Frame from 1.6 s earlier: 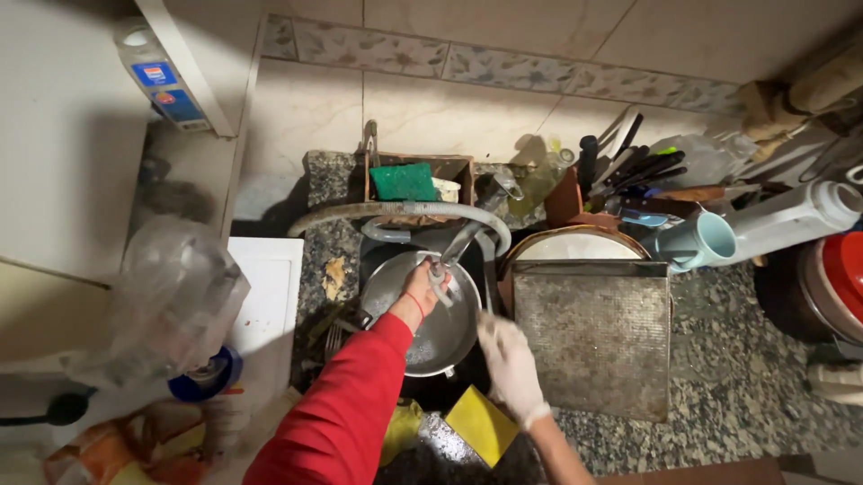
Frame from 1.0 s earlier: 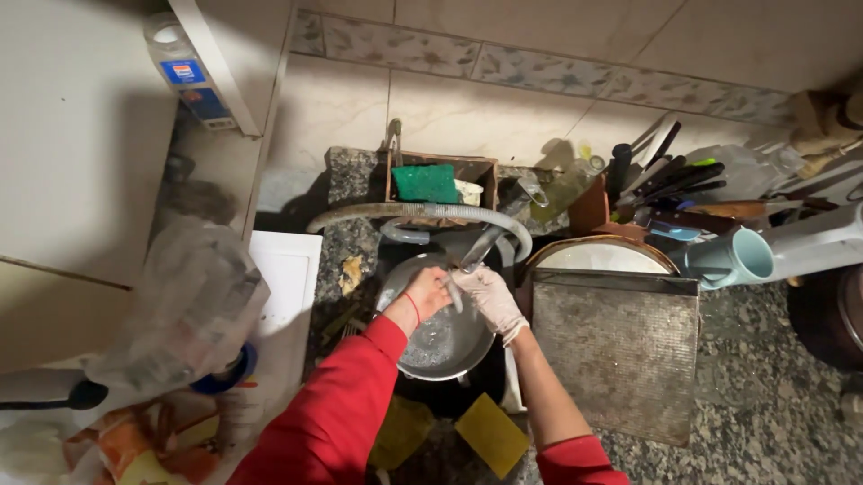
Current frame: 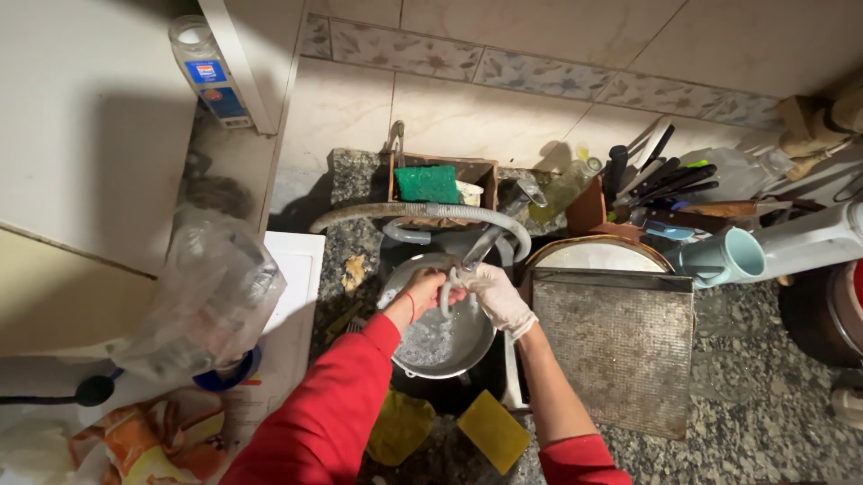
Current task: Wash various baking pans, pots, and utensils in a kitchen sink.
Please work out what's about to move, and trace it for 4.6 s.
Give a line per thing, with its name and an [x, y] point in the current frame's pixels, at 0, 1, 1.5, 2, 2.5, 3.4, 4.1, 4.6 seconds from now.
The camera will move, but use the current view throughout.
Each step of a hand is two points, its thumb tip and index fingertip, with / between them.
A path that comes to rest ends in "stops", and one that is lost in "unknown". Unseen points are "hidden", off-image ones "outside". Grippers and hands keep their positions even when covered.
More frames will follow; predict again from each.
grey dough hook: [448, 291] [421, 300] [448, 290] [477, 263] [483, 272] [512, 268] [585, 204] hidden
left hand: [444, 275]/[455, 280] [421, 274]/[435, 287] [463, 262]/[460, 276] [470, 262]/[468, 265] [475, 266]/[473, 266] [466, 269]/[469, 274] [436, 318]/[439, 314] [399, 327]/[396, 314]
right hand: [458, 279]/[453, 280] [447, 251]/[432, 245] [461, 280]/[470, 274] [483, 266]/[491, 279] [484, 293]/[499, 297] [539, 287]/[539, 299] [578, 220]/[609, 227] [554, 232]/[579, 232]

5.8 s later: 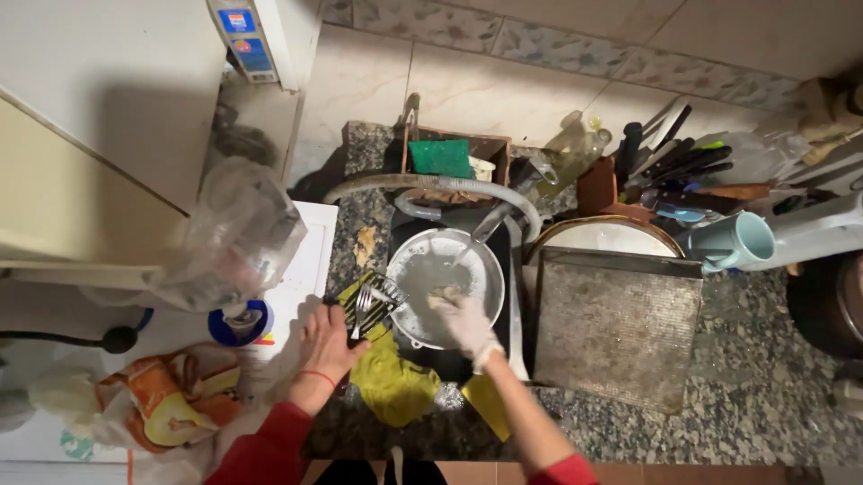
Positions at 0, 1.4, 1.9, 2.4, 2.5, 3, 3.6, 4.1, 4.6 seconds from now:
dark-handled knife: hidden [460, 253] [463, 261] [457, 255] [462, 251] [462, 251] [483, 254] [727, 185] [715, 151]
black slotted spatula with cream handle: [359, 310] [359, 310] [359, 310] [359, 310] [359, 310] [359, 310] [359, 310] [359, 310] [378, 298]
left hand: [365, 344]/[341, 318] [432, 262]/[444, 262] [436, 259]/[444, 263] [425, 265]/[434, 259] [423, 267]/[433, 260] [432, 257]/[446, 250] [451, 250]/[451, 250] [456, 277]/[456, 269] [396, 312]/[393, 297]
right hand: [431, 300]/[428, 296] [471, 252]/[468, 256] [466, 255]/[462, 256] [470, 244]/[470, 246] [478, 241]/[470, 245] [473, 243]/[470, 251] [521, 253]/[515, 254] [742, 176]/[745, 207] [709, 167]/[701, 151]

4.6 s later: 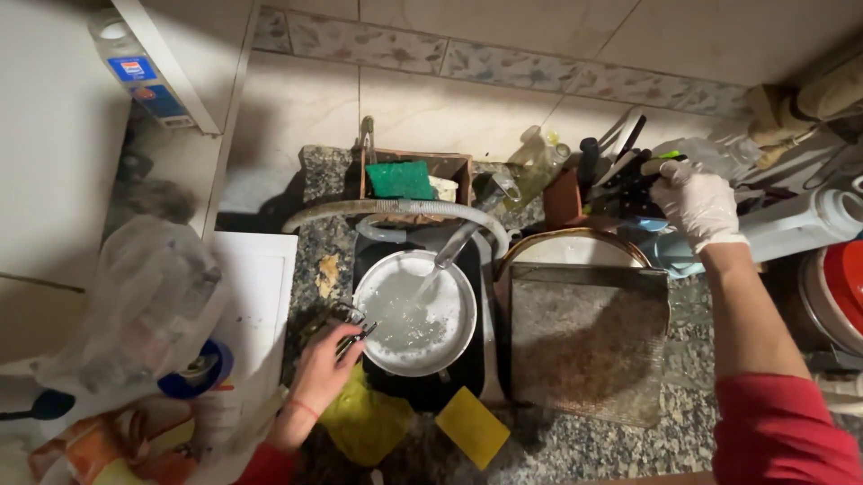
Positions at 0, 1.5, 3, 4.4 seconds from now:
black slotted spatula with cream handle: [337, 334] [416, 321] [410, 289] [406, 310]
left hand: [360, 346]/[357, 330] [405, 316]/[414, 316] [398, 278]/[404, 277] [393, 298]/[393, 303]
right hand: [653, 182]/[644, 167] [436, 269]/[433, 277] [404, 297]/[404, 283] [420, 268]/[420, 274]

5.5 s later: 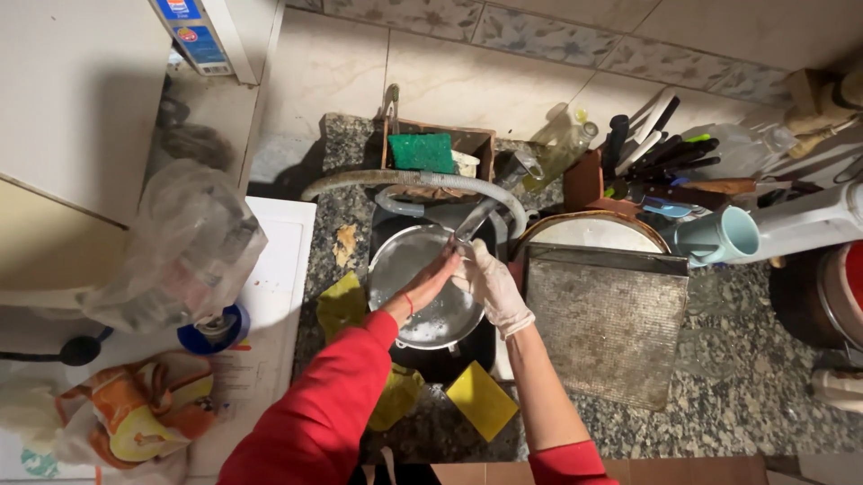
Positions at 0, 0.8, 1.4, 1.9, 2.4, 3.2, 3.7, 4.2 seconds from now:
black slotted spatula with cream handle: [456, 267] [443, 284] [526, 242] [630, 178] hidden hidden hidden hidden
yellow-green cloth: [395, 391] [395, 391] [395, 391] [395, 391] [395, 391] [395, 391] [354, 398] [316, 381]
left hand: [459, 258]/[456, 244] [463, 250]/[452, 268] [478, 264]/[468, 282] [438, 282]/[431, 294] [416, 287]/[412, 286] [333, 399]/[357, 379] [315, 406]/[324, 390] [418, 344]/[402, 324]
right hand: [480, 244]/[454, 247] [482, 251]/[479, 252] [586, 224]/[588, 233] [680, 169]/[683, 173] [590, 195]/[592, 193] [502, 395]/[512, 358] [542, 412]/[552, 385] [482, 333]/[461, 302]

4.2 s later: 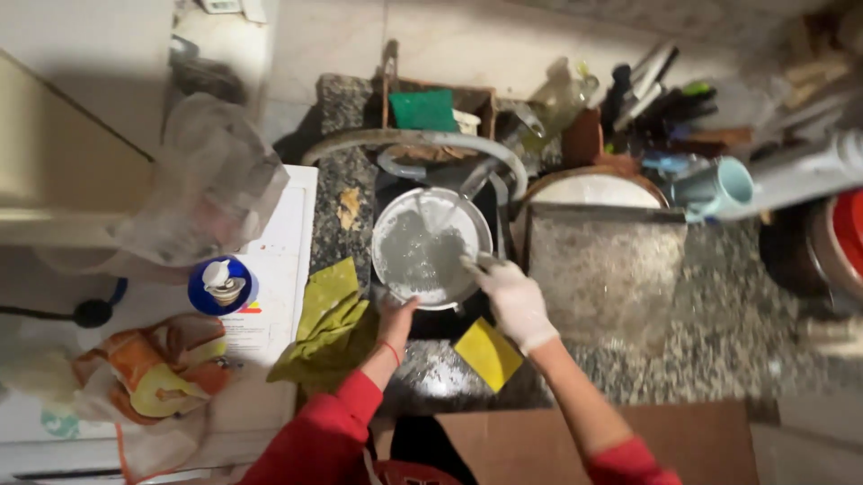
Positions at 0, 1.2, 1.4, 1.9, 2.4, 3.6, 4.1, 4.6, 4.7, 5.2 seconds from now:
left hand: [423, 304]/[406, 287] [386, 286]/[388, 287] [384, 283]/[392, 286] [383, 288]/[389, 286] [368, 279]/[380, 270] [366, 269]/[387, 259] [369, 271]/[391, 262] [367, 267]/[384, 258] [369, 267]/[380, 260] [371, 268]/[377, 260]
right hand: [492, 285]/[471, 256] [474, 226]/[472, 223] [495, 253]/[490, 248] [475, 256]/[473, 246] [370, 217]/[375, 211] [406, 298]/[399, 292] [388, 285]/[382, 280] [457, 285]/[451, 285] [477, 248]/[477, 240] [478, 269]/[467, 247]

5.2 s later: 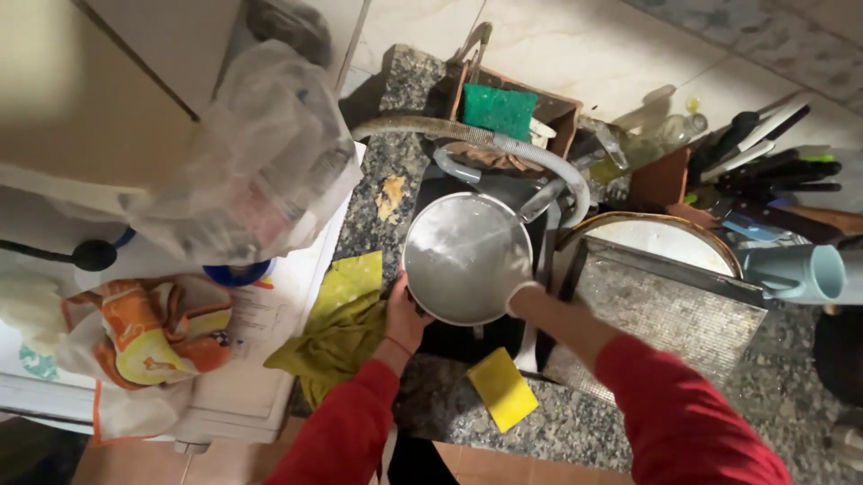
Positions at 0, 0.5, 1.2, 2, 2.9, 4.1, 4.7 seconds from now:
steel mixing bowl with handle: [468, 259] [470, 251] [472, 253] [460, 263] [452, 276] [407, 344] [332, 320]
left hand: [404, 272]/[410, 262] [403, 271]/[419, 262] [406, 268]/[415, 256] [441, 261]/[431, 238] [386, 343]/[379, 299] [448, 385]/[430, 311] [329, 276]/[305, 207]
right hand: [513, 294]/[505, 268] [409, 275]/[403, 277] [485, 310]/[475, 302] [481, 270]/[473, 268] [489, 275]/[477, 265] [463, 283]/[453, 270] [322, 393]/[310, 390]

